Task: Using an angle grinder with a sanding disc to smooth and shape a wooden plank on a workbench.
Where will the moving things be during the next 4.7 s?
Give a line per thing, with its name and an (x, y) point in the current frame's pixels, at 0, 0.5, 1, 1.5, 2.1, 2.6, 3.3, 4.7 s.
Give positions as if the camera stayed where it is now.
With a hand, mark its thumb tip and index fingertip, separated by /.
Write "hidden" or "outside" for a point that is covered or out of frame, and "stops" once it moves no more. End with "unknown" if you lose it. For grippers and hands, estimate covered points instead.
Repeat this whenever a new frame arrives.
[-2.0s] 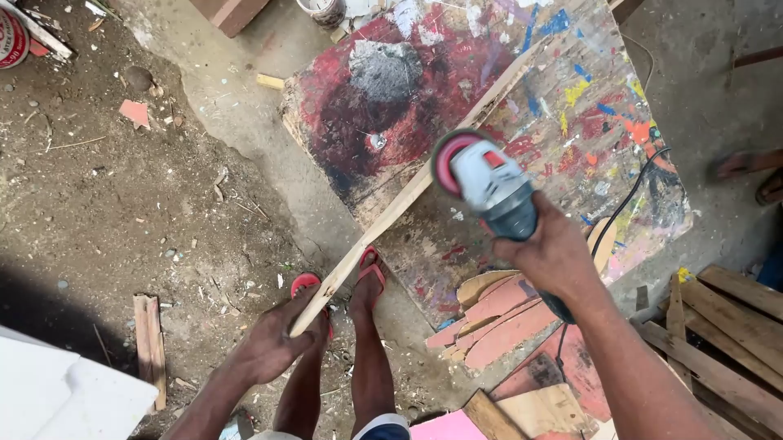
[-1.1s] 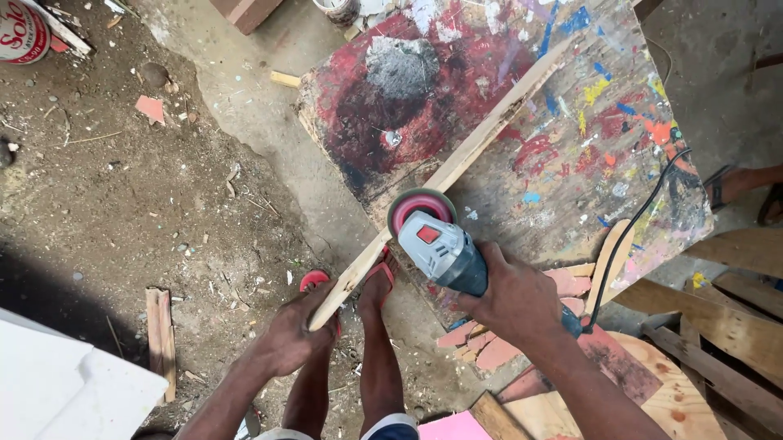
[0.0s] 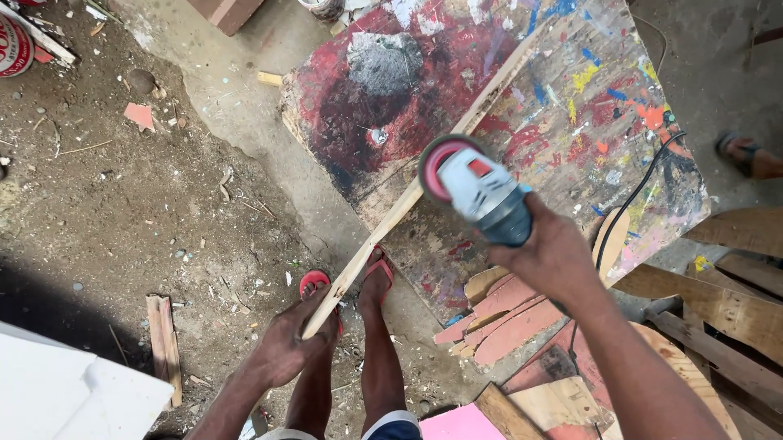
angle grinder with pink sanding disc: (503, 218) (506, 208) (505, 210) (492, 223) (456, 273) (456, 286) (515, 236) (492, 217)
long pale wooden plank with notched curved edge: (380, 232) (379, 232) (379, 228) (378, 229) (384, 238) (375, 243) (381, 243) (369, 187)
left hand: (323, 337)/(328, 287) (325, 343)/(328, 288) (323, 343)/(328, 290) (325, 341)/(329, 291) (331, 342)/(332, 291) (328, 347)/(325, 290) (327, 359)/(327, 302) (309, 251)/(292, 245)
right hand: (490, 257)/(510, 207) (494, 249)/(516, 204) (493, 251)/(513, 207) (486, 258)/(507, 227) (450, 302)/(467, 247) (439, 313)/(469, 260) (505, 270)/(522, 226) (471, 247)/(505, 214)

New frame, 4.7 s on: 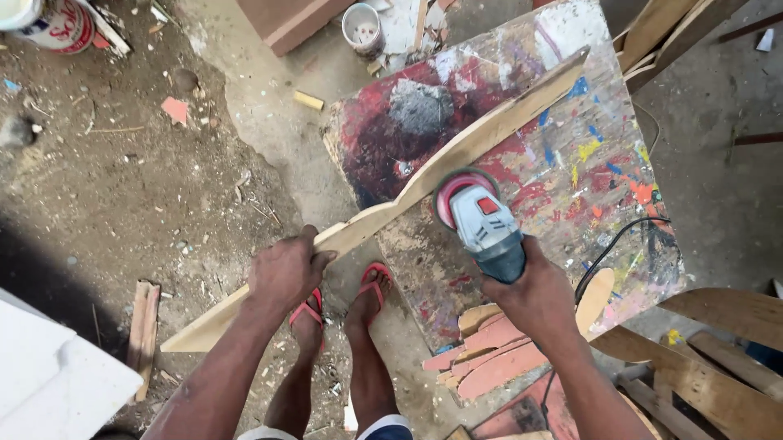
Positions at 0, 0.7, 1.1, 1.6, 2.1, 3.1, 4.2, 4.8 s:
angle grinder with pink sanding disc: (500, 255) (465, 226) (510, 191) (573, 155) (504, 196) (621, 121) (522, 234) (593, 177)
long pale wooden plank with notched curved edge: (391, 211) (399, 208) (399, 209) (387, 225) (369, 243) (354, 258) (357, 231) (343, 238)
left hand: (328, 260)/(312, 252) (329, 262)/(317, 253) (331, 262)/(318, 255) (323, 274)/(303, 265) (309, 289)/(284, 288) (295, 311)/(284, 305) (280, 324)/(310, 267) (284, 308)/(297, 272)
right hand: (479, 280)/(511, 255) (456, 251)/(480, 218) (492, 217)/(515, 192) (550, 177)/(570, 165) (493, 227)/(511, 191) (591, 136)/(605, 119) (511, 260)/(532, 236) (571, 199)/(588, 183)

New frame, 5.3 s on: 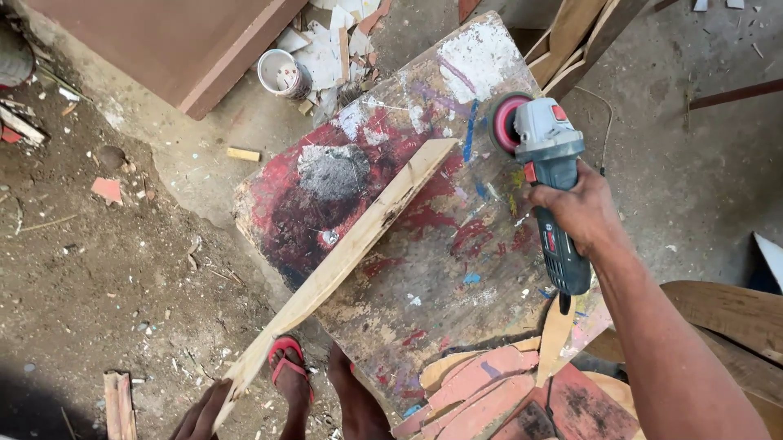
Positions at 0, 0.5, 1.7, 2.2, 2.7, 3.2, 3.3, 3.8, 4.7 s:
angle grinder with pink sanding disc: (554, 178) (439, 289) (552, 173) (526, 328) (473, 334) (438, 296) (426, 281) (379, 246) (402, 204)
long pale wooden plank with notched curved edge: (272, 331) (312, 298) (295, 329) (331, 257) (334, 252) (323, 253) (313, 254) (295, 269) (307, 269)
left hand: (205, 422)/(230, 366) (258, 395)/(269, 346) (242, 415)/(241, 384) (220, 314)/(214, 288) outside (182, 439)/(161, 426) outside/(136, 438) outside outside
right hand: (525, 199)/(542, 181) (434, 323)/(449, 289) (529, 197)/(540, 180) (493, 340)/(512, 324) (451, 356)/(469, 325) (423, 326)/(447, 297) (414, 314)/(437, 279) (379, 284)/(393, 234) (394, 249)/(406, 191)

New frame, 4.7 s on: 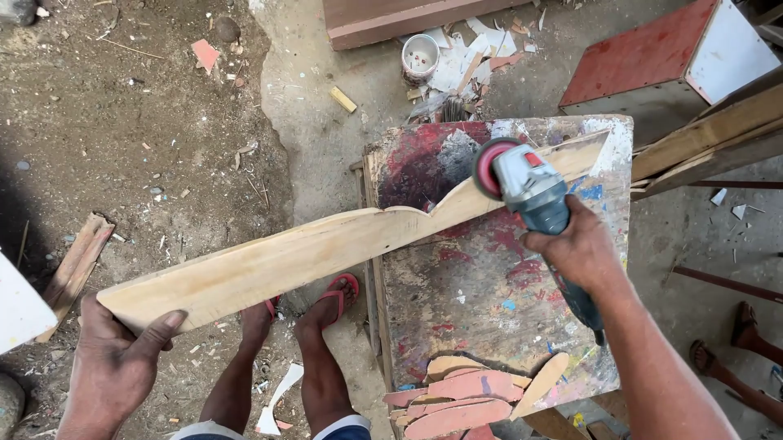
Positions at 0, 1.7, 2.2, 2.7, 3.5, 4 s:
angle grinder with pink sanding disc: (546, 214) (627, 249) (551, 300) (593, 284) (586, 352) (515, 358)
long pale wooden plank with notched curved edge: (418, 224) (406, 246) (423, 245) (433, 244) (409, 274) (411, 279)
left hand: (177, 315)/(133, 302) (112, 351)/(100, 336) unknown
right hand: (525, 243)/(546, 207) (593, 268)/(615, 243) (524, 320)/(560, 286) (559, 309)/(590, 277) (555, 359)/(585, 328) (493, 375)/(519, 361)

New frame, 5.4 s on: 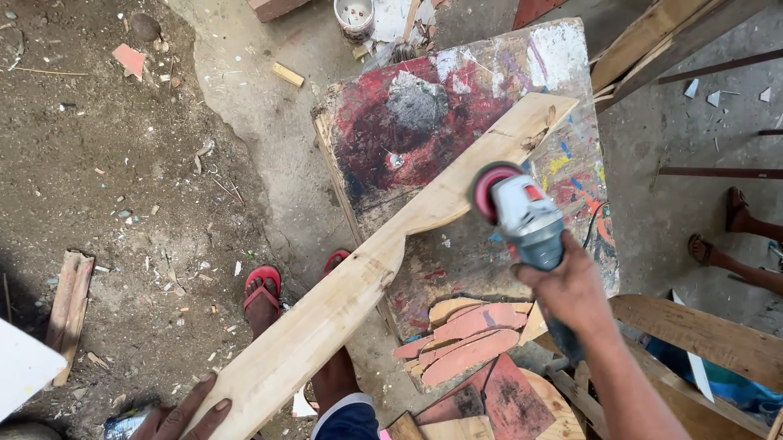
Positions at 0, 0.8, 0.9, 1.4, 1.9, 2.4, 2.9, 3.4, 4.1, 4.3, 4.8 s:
angle grinder with pink sanding disc: (540, 247) (479, 285) (488, 282) (523, 275) (464, 294) (531, 281) (448, 306) (439, 285) (427, 297) (417, 319) (428, 310)
long pale wooden plank with notched curved edge: (390, 236) (381, 242) (380, 243) (384, 247) (385, 247) (386, 240) (380, 209) (376, 215) (380, 213) stops
left hand: (210, 423)/(223, 396) (199, 415)/(220, 399) (197, 416)/(220, 398) (209, 419)/(226, 404) (215, 429)/(218, 403) (203, 429)/(228, 391) (149, 364)/(218, 320) (173, 355)/(221, 322) (180, 360)/(220, 327) (176, 366)/(220, 327) (176, 376)/(223, 330)
right hand: (513, 275)/(544, 233) (467, 310)/(489, 288) (476, 308)/(496, 286) (496, 301)/(522, 266) (453, 316)/(477, 283) (506, 301)/(523, 286) (432, 327)/(435, 293) (421, 306)/(424, 277) (417, 324)/(420, 299) (413, 344)/(408, 305) (412, 335)/(418, 305)

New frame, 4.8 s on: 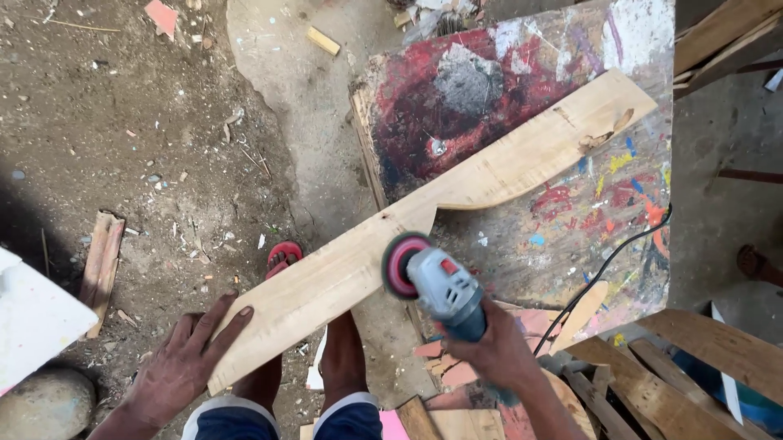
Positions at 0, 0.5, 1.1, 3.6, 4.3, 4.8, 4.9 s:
angle grinder with pink sanding disc: (464, 318) (406, 382) (433, 356) (480, 318) (513, 207) (555, 165) (572, 153)
long pale wooden plank with notched curved edge: (422, 203) (441, 197) (454, 194) (407, 212) (368, 258) (357, 265) (358, 263)
left hand: (199, 353)/(247, 313) (209, 357)/(255, 307) (260, 373)/(270, 360) (313, 291)/(284, 232) (327, 312)/(334, 246) (313, 314)/(321, 250) (314, 310)/(323, 249)
right hand: (444, 344)/(452, 310) (405, 416)/(405, 353) (426, 387)/(433, 328) (468, 339)/(478, 305) (501, 228)/(522, 200) (536, 181)/(562, 149) (552, 169)/(570, 152)

